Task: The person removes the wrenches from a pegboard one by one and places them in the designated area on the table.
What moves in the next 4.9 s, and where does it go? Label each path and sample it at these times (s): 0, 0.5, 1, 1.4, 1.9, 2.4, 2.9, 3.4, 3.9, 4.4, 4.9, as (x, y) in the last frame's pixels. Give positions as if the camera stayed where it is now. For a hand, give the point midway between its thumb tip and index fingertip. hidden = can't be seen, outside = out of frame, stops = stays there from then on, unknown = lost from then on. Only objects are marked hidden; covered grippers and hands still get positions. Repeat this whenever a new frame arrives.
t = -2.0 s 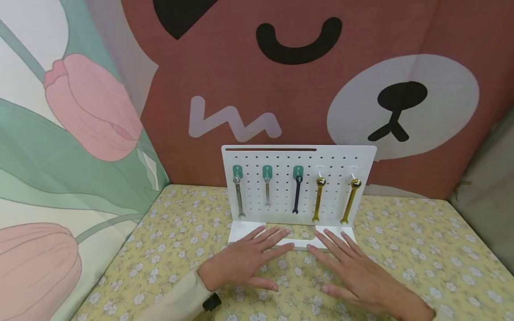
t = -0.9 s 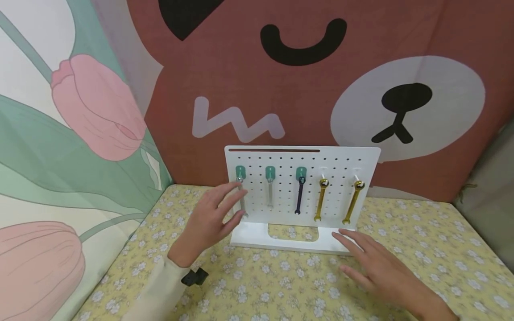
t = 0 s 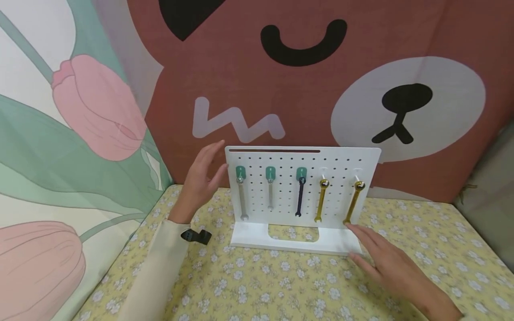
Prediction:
larger gold wrench: (353, 202) (353, 202) (353, 202) (353, 202) (352, 203) (351, 204) (354, 208) (356, 211) (360, 214) (362, 217) (363, 218)
right hand: (350, 240) (355, 230) (359, 220) (357, 215) (352, 215) (351, 213) (350, 220) (356, 224) (357, 225) (360, 225) (363, 227)

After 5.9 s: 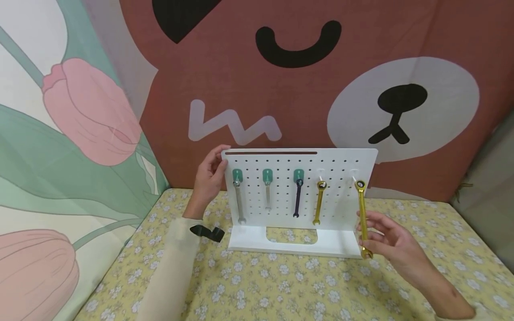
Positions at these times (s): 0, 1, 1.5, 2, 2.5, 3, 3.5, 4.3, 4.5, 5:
larger gold wrench: (363, 218) (381, 216) (386, 221) (376, 231) (371, 231) (371, 234) (367, 239) (365, 242) stops
right hand: (362, 228) (383, 224) (390, 225) (381, 233) (376, 234) (375, 236) (371, 238) (366, 239) (366, 240) (353, 230)

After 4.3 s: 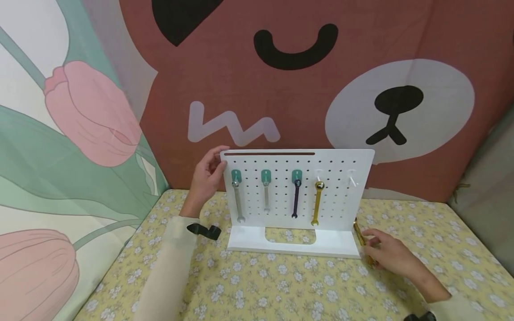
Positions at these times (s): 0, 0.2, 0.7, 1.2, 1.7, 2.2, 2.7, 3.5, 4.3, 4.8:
smaller gold wrench: (317, 203) (317, 203) (317, 203) (317, 203) (317, 203) (315, 205) (320, 214) (326, 219) (331, 215) (340, 216)
right hand: (364, 239) (363, 240) (350, 230) (331, 219) (322, 212) (316, 214) (320, 222) (327, 221) (332, 217) (343, 218)

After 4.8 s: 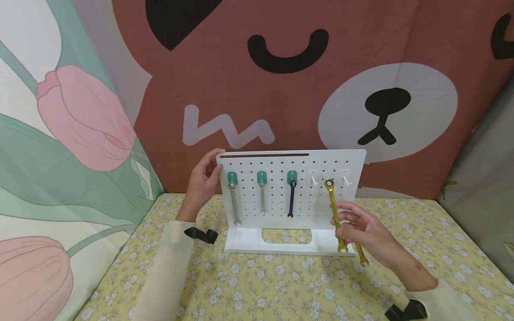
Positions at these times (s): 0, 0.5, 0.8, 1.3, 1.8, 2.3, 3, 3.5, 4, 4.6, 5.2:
smaller gold wrench: (335, 215) (347, 224) (354, 229) (365, 230) (368, 233) (367, 236) stops
right hand: (337, 216) (349, 223) (356, 226) (368, 230) (371, 232) (369, 234) (369, 238) (368, 239) (369, 239) (370, 241) (366, 233)

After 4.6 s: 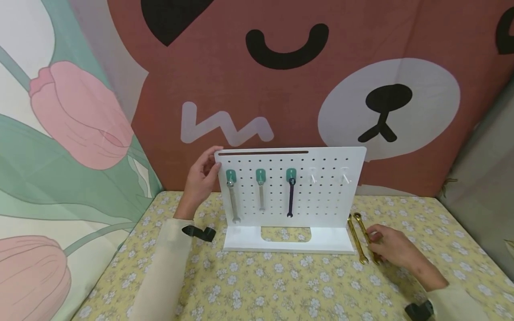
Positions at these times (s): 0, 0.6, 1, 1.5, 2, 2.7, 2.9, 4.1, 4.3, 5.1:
right hand: (370, 239) (365, 231) (349, 223) (322, 216) (303, 210) (292, 211) (289, 209) (290, 217) (291, 215) (294, 215)

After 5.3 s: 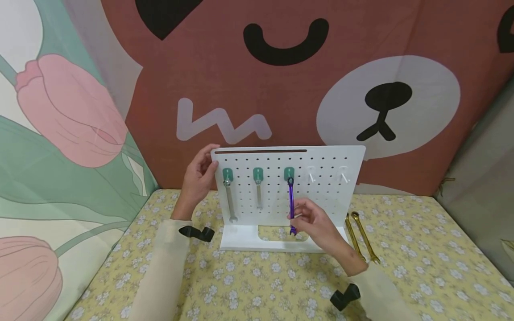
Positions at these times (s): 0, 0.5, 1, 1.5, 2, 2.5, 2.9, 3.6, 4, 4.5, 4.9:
purple wrench: (292, 207) (291, 207) (292, 208) (293, 208) (293, 208) (293, 209) (293, 209) (294, 208) (297, 205) (308, 209) (319, 215)
right hand: (293, 214) (292, 215) (293, 216) (294, 216) (294, 215) (294, 216) (294, 216) (295, 215) (298, 215) (310, 218) (321, 223)

